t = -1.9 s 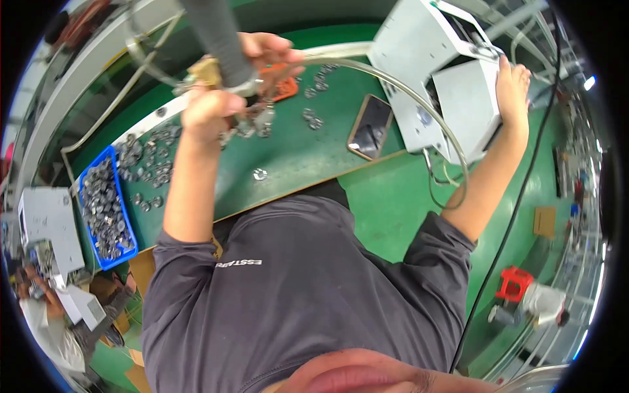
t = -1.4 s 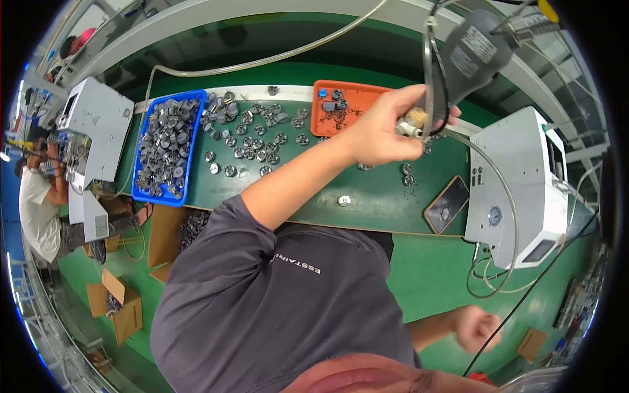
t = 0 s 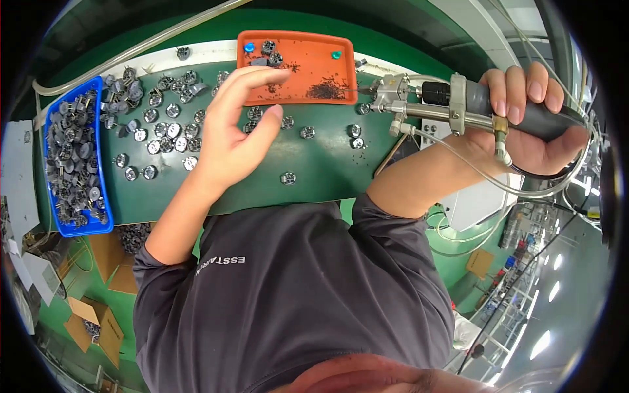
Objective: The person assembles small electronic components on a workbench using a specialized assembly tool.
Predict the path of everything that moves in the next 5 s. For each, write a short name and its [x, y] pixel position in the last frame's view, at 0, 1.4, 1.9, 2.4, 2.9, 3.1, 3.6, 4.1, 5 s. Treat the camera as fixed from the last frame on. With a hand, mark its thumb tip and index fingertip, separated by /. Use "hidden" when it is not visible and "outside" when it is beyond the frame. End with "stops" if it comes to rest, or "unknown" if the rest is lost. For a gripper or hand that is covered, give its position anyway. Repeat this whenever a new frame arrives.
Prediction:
gray electric screwdriver with metal feeder head: [477, 103] [519, 119] [534, 143] [537, 141] [551, 150] [550, 152] [526, 148] [513, 126] [470, 145]
left hand: [273, 109]/[282, 72] [370, 105]/[380, 85] [388, 102]/[408, 76] [390, 95]/[422, 77] [434, 112]/[462, 97] [428, 109]/[455, 92] [393, 84]/[406, 69] [391, 67]/[389, 60] [176, 6]/outside

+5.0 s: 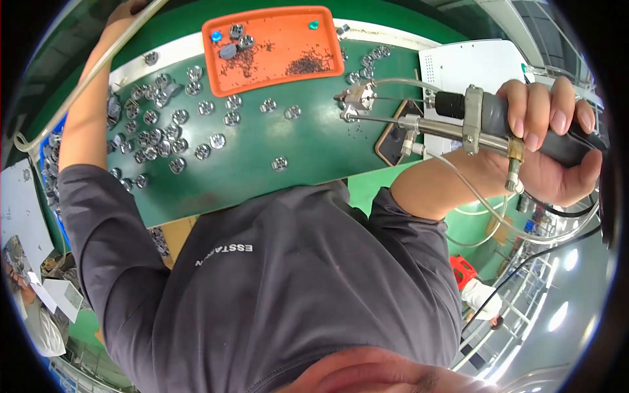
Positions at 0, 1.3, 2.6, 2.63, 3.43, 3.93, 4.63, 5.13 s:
gray electric screwdriver with metal feeder head: [477, 114] [464, 103] [480, 99] [483, 100] [490, 114] [522, 42] outside outside
left hand: [142, 12]/[137, 5] [196, 144]/[194, 126] [295, 93]/[332, 36] [295, 92]/[333, 34] [313, 94]/[350, 45] [357, 99]/[369, 46] [324, 66]/[341, 27] [297, 63]/[317, 41]
right hand: [594, 183]/[588, 131] [581, 174]/[563, 128] [592, 155]/[577, 124] [593, 156]/[579, 125] [585, 219]/[580, 167] unknown

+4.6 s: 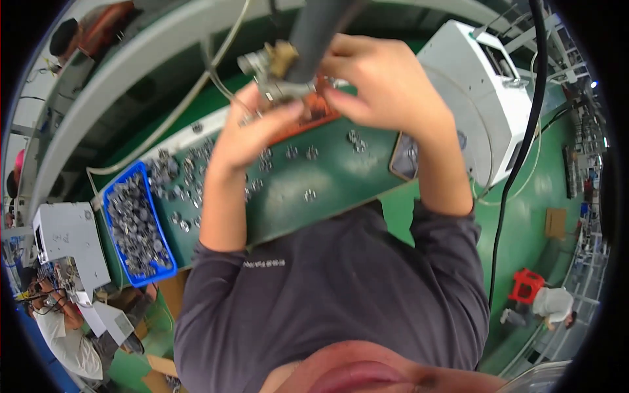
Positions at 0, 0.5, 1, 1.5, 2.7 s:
gray electric screwdriver with metal feeder head: [305, 51] [301, 55] [324, 55] [275, 64] [225, 55]
left hand: [300, 103]/[305, 77] [285, 105]/[298, 91] [298, 121]/[298, 94] [289, 131]/[291, 112] [267, 120]/[268, 109]
right hand: [336, 85]/[330, 74] [313, 115]/[312, 111] [316, 112]/[311, 100] [317, 121]/[308, 118] [310, 145]/[314, 145]

